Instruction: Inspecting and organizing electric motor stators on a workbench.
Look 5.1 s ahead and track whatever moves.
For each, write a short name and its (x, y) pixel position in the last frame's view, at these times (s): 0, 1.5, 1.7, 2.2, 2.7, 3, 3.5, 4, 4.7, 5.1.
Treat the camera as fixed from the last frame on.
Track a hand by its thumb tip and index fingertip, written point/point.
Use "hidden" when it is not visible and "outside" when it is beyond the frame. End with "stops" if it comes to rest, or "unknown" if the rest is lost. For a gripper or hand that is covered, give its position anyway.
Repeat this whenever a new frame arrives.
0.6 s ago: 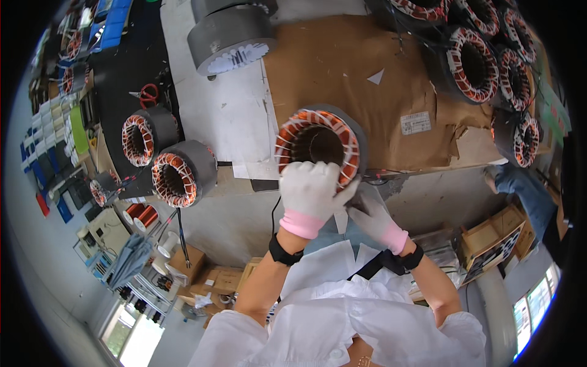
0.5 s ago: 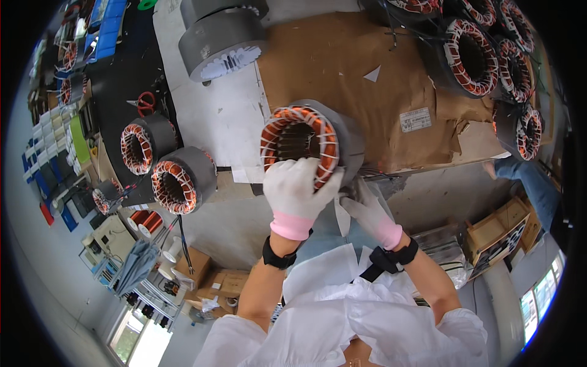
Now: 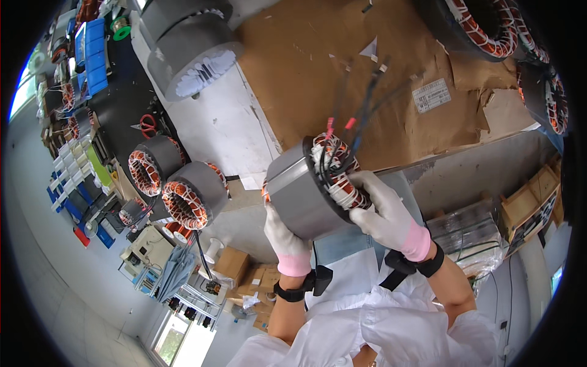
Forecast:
copper-wound motor stator with black leads: (312, 188) (307, 181) (307, 180) (298, 176) (313, 182) (310, 173) (309, 186) (296, 166) (298, 175) (297, 188)
left hand: (272, 199)/(274, 182) (287, 199)/(278, 183) (266, 197)/(272, 178) (251, 231)/(255, 204) (252, 222)/(255, 195) (306, 227)/(269, 210) unknown
right hand: (357, 210)/(346, 186) (356, 128)/(345, 129) (354, 123)/(341, 121) (371, 188)/(353, 171) (379, 209)/(362, 188) (374, 201)/(355, 177) (362, 224)/(352, 198) (351, 199)/(346, 171) (354, 217)/(345, 188) (383, 190)/(383, 172)

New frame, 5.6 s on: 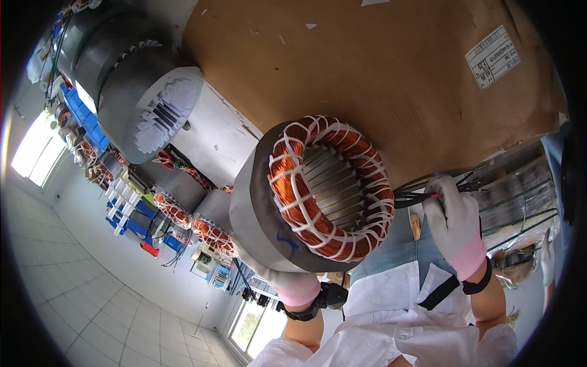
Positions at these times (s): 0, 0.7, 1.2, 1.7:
copper-wound motor stator with black leads: (310, 195) (319, 199) (324, 199) (324, 210)
left hand: (264, 234)/(240, 216) (295, 255)/(266, 238) (296, 265)/(264, 251) (297, 250)/(285, 232)
right hand: (428, 199)/(433, 192) (405, 180)/(376, 166) (431, 161)/(416, 146) (431, 201)/(419, 193)

